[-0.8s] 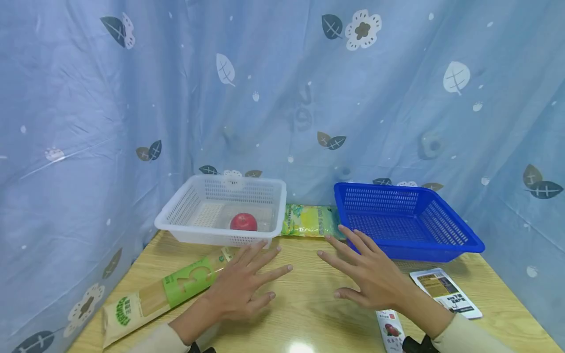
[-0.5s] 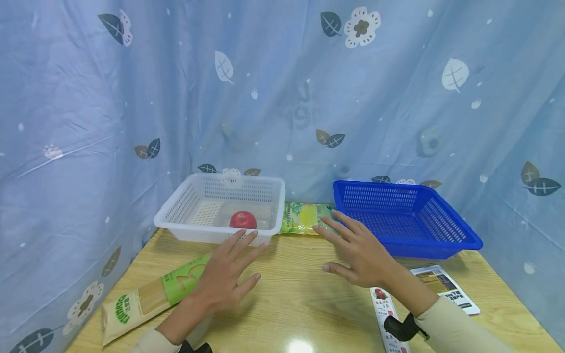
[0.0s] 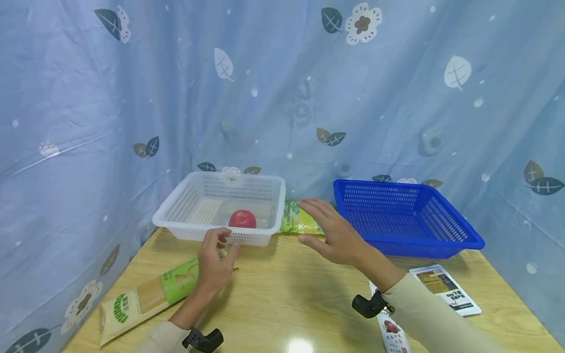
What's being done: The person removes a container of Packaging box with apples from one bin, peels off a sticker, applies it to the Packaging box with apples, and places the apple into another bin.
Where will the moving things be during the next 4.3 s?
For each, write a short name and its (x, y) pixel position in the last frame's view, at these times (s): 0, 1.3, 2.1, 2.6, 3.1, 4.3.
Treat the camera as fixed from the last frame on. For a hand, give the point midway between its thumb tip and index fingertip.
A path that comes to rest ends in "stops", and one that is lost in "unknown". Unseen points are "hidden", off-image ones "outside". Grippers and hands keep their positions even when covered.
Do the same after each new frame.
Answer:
clear plastic box with red apple: (245, 218) (245, 218) (238, 216) (235, 215) (239, 211) (248, 199)
left hand: (234, 238) (187, 223) stops
right hand: (299, 220) (260, 191) (253, 214) (254, 206) (253, 198) (271, 185)

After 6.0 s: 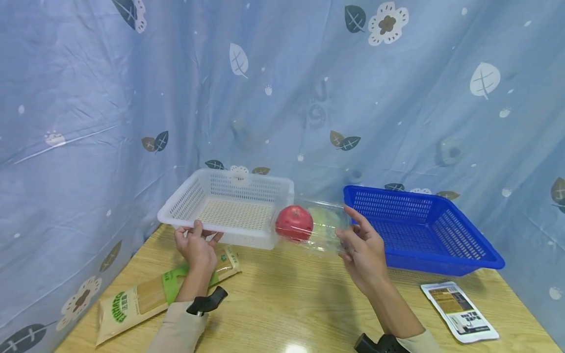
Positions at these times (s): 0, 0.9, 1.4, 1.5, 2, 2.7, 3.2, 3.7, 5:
clear plastic box with red apple: (311, 225) (324, 258) (323, 269) (321, 270) (317, 279) stops
left hand: (192, 221) (193, 220) (193, 221) (193, 222) (194, 222) (212, 231) (266, 254) (279, 260) (284, 265)
right hand: (344, 218) (360, 253) (356, 266) (353, 268) (347, 277) (345, 275) (367, 273) (381, 291) (391, 312)

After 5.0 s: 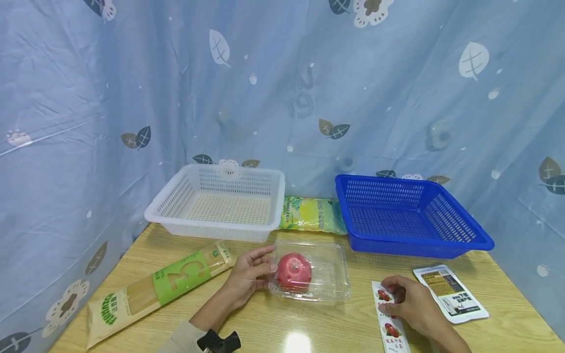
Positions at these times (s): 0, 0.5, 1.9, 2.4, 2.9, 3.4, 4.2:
apple label sticker: (384, 297) (384, 297) (389, 298) (388, 298) (390, 295) (389, 292) (380, 267)
right hand: (383, 300) (384, 300) (388, 290) (388, 286) (391, 282) (392, 282) (381, 256)

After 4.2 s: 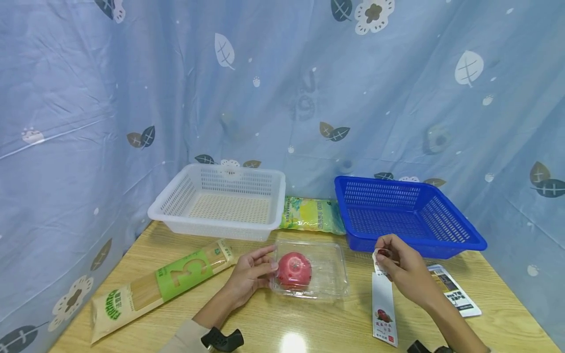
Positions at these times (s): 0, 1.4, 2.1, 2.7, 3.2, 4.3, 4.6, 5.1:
apple label sticker: (379, 263) (330, 252) (316, 259) (311, 261) (310, 262) stops
white sticker backing strip: (383, 308) (381, 290) stops
right hand: (379, 254) (330, 251) (317, 258) (311, 260) (310, 261) (307, 260) (307, 253) (309, 244)

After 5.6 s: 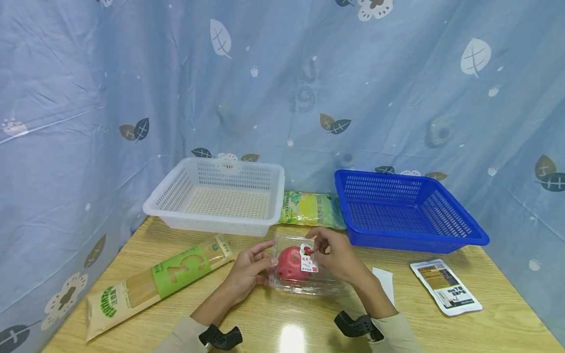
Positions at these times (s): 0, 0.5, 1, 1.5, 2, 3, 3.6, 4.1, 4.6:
clear plastic box with red apple: (308, 266) (308, 266) (308, 266) (310, 267) (310, 266) (310, 262) (321, 250) (337, 229) (361, 209)
apple label sticker: (308, 258) (309, 257) (309, 257) (309, 257) (308, 258) (306, 252) (317, 241) (329, 220) (352, 199)
left hand: (277, 253) (277, 254) (278, 256) (278, 257) (279, 258) (278, 255) (286, 245) (298, 226) (321, 206)
right hand: (311, 249) (316, 257) (350, 220) (429, 215) (448, 239) (452, 244) stops

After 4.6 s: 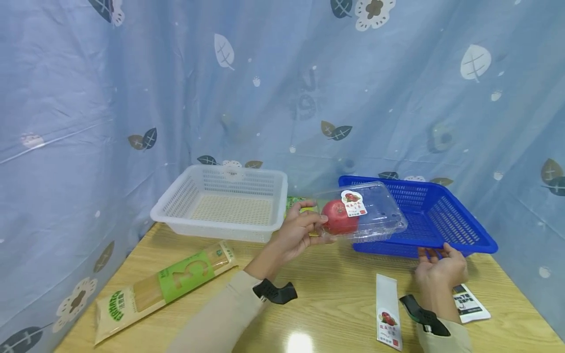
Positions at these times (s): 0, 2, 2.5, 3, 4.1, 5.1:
clear plastic box with red apple: (362, 213) (384, 218) (386, 223) stops
apple label sticker: (353, 203) (390, 214) (384, 219) stops
left hand: (323, 210) (373, 218) (364, 223) (358, 216) (322, 230) (291, 240)
right hand: (457, 249) (458, 249) (457, 249) (451, 247) (443, 236) (405, 228)

